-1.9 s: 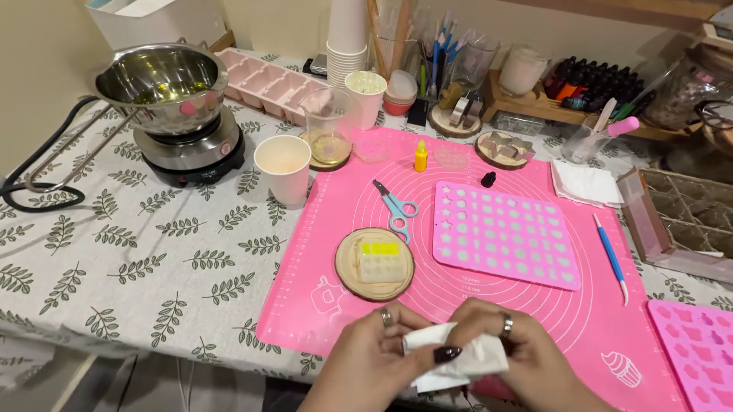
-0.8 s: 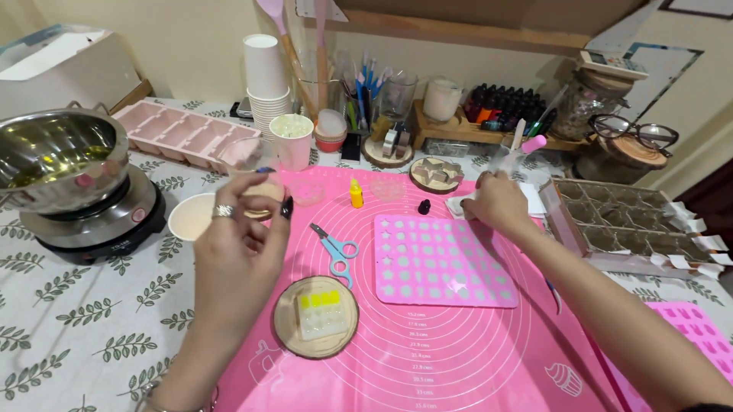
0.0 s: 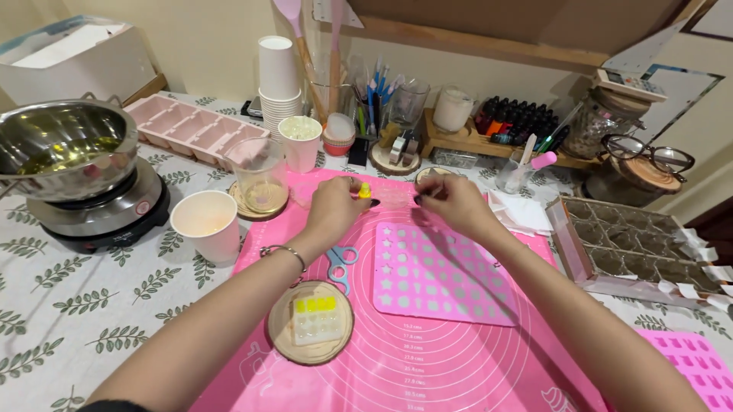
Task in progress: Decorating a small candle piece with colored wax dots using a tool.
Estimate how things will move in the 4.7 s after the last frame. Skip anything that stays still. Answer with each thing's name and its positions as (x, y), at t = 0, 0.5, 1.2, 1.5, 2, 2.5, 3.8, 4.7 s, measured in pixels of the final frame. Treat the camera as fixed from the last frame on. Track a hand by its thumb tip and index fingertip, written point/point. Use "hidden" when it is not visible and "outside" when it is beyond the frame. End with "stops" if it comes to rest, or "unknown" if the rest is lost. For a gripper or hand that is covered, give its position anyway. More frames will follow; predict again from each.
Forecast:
yellow dye bottle: (364, 192) (395, 217) (405, 227) (405, 231) (512, 121) (477, 134) (467, 130) (467, 130)
black cap of yellow bottle: (419, 199) (416, 202) (432, 220) (431, 228) (533, 107) (487, 117) (477, 121) hidden
left hand: (367, 201)/(361, 188) (402, 226)/(400, 196) (411, 236)/(408, 218) (413, 238)/(408, 223) (392, 228)/(372, 162) (371, 220)/(361, 171) (381, 209)/(374, 165) (357, 218)/(353, 180)
right hand: (422, 203)/(419, 197) (424, 204)/(412, 194) (433, 219)/(431, 219) (427, 224)/(430, 223) (526, 116)/(529, 106) (482, 127)/(481, 118) (516, 141)/(511, 134) (476, 133)/(493, 133)

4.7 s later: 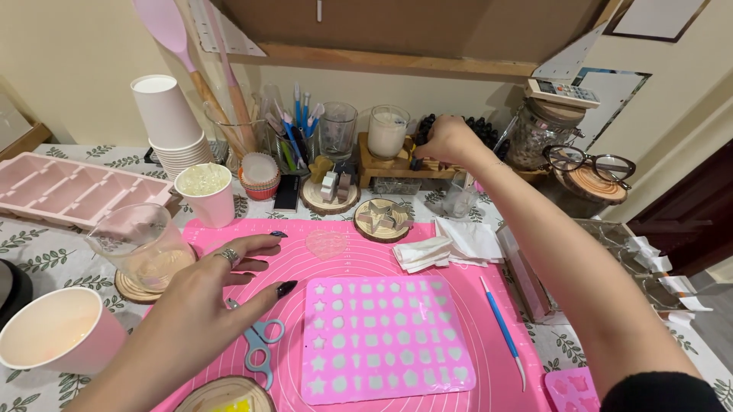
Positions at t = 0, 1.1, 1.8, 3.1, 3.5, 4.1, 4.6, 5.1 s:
green dye bottle: hidden hidden (511, 134) (207, 344) (238, 363) (198, 407) outside outside
black cap of green bottle: hidden hidden hidden (231, 376) (261, 393) outside outside outside
left hand: (276, 293)/(271, 242) (281, 289)/(277, 239) (267, 295)/(266, 242) outside/(166, 259) (12, 355)/(182, 262) (30, 341)/(188, 266) (42, 348)/(189, 278) (73, 351)/(201, 288)
right hand: (419, 157)/(437, 155) (491, 152)/(488, 139) (529, 122)/(532, 122) outside/(217, 403) outside outside outside outside

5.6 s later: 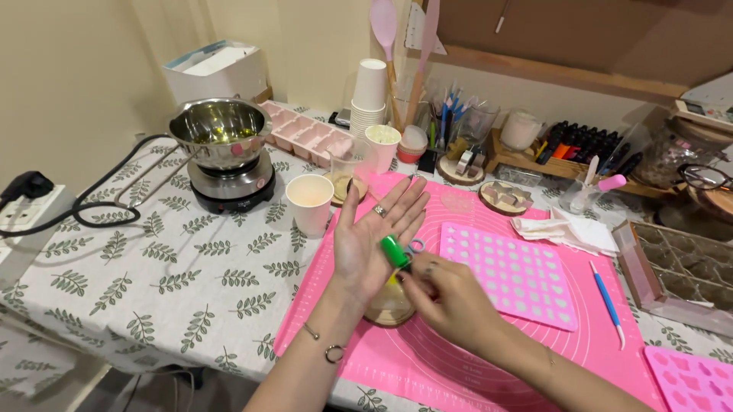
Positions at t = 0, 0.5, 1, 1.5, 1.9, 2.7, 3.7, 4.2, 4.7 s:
green dye bottle: (393, 251) (392, 252) (422, 227) (451, 247) (443, 247) (442, 234) (448, 254) (445, 266) (442, 262)
black cap of green bottle: (404, 265) (426, 244) (445, 224) (440, 223) (435, 226) (429, 226) (436, 247) hidden hidden
left hand: (351, 185)/(411, 179) (350, 184)/(413, 179) (410, 205)/(430, 182) (436, 223)/(450, 203) (427, 222)/(445, 217) (423, 216)/(419, 223) (426, 246)/(419, 246) (440, 244)/(419, 257) (440, 234)/(422, 258)
right hand: (417, 274)/(426, 278) (416, 268)/(433, 278) (450, 230)/(447, 217) (459, 226)/(442, 232) (448, 241)/(429, 244) (445, 247)/(445, 217) (443, 256)/(437, 234) (438, 274)/(437, 259) (438, 273)/(442, 253)

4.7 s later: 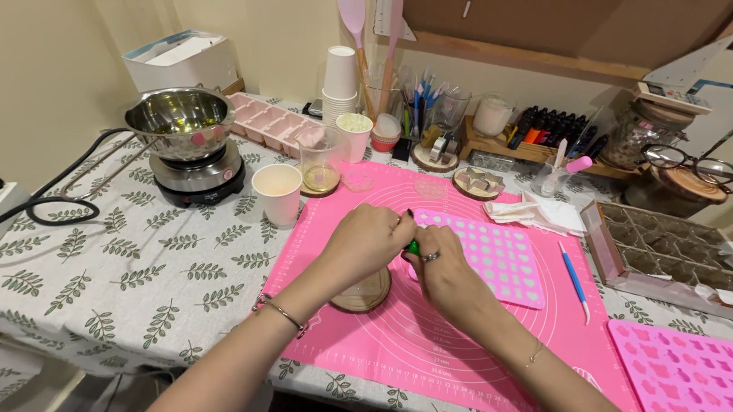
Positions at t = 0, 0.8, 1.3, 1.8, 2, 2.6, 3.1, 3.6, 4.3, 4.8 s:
green dye bottle: (412, 246) (436, 239) (422, 240) (434, 246) (427, 250) (409, 250) (432, 248) (432, 248) (473, 243) (464, 250)
black cap of green bottle: hidden (422, 228) (407, 231) (411, 235) (404, 241) (396, 243) (408, 240) (417, 243) (456, 241) (438, 251)
left hand: (410, 218)/(393, 243) (419, 228)/(413, 216) (407, 215)/(390, 247) (404, 234)/(401, 228) (397, 230)/(384, 243) (396, 227)/(381, 258) (399, 241)/(399, 230) (413, 251)/(405, 234) (447, 240)/(444, 246) (447, 268)/(426, 246)
right hand: (410, 257)/(412, 238) (427, 244)/(423, 226) (416, 247)/(423, 225) (419, 254)/(420, 232) (413, 258)/(413, 235) (406, 259)/(410, 233) (418, 256)/(414, 239) (427, 227)/(418, 255) (475, 220)/(469, 242) (457, 228)/(456, 251)

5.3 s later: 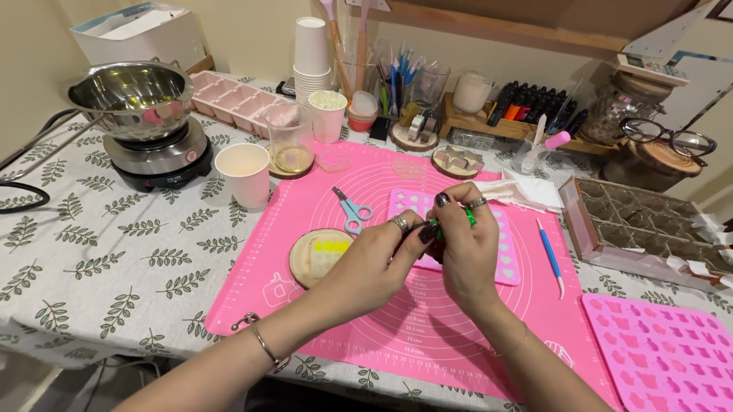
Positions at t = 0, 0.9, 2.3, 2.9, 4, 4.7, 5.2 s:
green dye bottle: (456, 220) (372, 207) (355, 250) (377, 212) (368, 229) (360, 215) (335, 194)
black cap of green bottle: (433, 227) (369, 187) hidden hidden (380, 217) (376, 204) (380, 175)
left hand: (425, 234)/(419, 242) (370, 224)/(369, 210) (377, 259)/(379, 244) (373, 216)/(368, 177) (400, 265)/(391, 273) (362, 226)/(358, 204) (332, 211)/(335, 197)
right hand: (445, 201)/(444, 209) (413, 212)/(402, 200) (365, 254)/(363, 247) (384, 191)/(397, 217) (377, 191)/(400, 217) (380, 202)/(378, 193) (373, 186)/(379, 177)

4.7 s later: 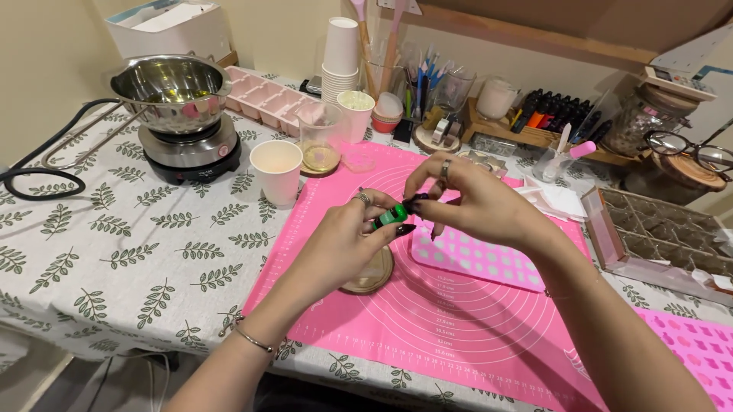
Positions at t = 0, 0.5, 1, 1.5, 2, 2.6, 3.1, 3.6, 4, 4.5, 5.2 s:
green dye bottle: (391, 216) (364, 195) (352, 197) (356, 202) (351, 202) (357, 204) (363, 209) (363, 209) (362, 211) (355, 207) (343, 200)
black cap of green bottle: (411, 206) (407, 178) hidden hidden hidden (390, 190) (390, 190) (390, 190) (390, 190) (390, 190) hidden
light blue scissors: (381, 206) (381, 206) (366, 209) (367, 207) (363, 195) (358, 199) (360, 200) (372, 201) (373, 203) (360, 212) (366, 211)
left hand: (393, 227)/(389, 206) (361, 211)/(363, 198) (349, 214)/(351, 191) (356, 222)/(349, 168) (353, 220)/(336, 167) (356, 220)/(348, 173) (365, 226)/(355, 178) (366, 226)/(358, 181) (365, 224)/(366, 183) (357, 220)/(360, 188) (344, 213)/(329, 179)
right hand: (415, 205)/(412, 196) (399, 189)/(405, 179) (384, 228)/(389, 211) (386, 238)/(391, 208) (385, 228)/(391, 202) (417, 235)/(396, 191) (416, 237)/(400, 188) (417, 237)/(400, 193) (416, 236)/(401, 195) (404, 228)/(390, 204) (393, 223)/(391, 209)

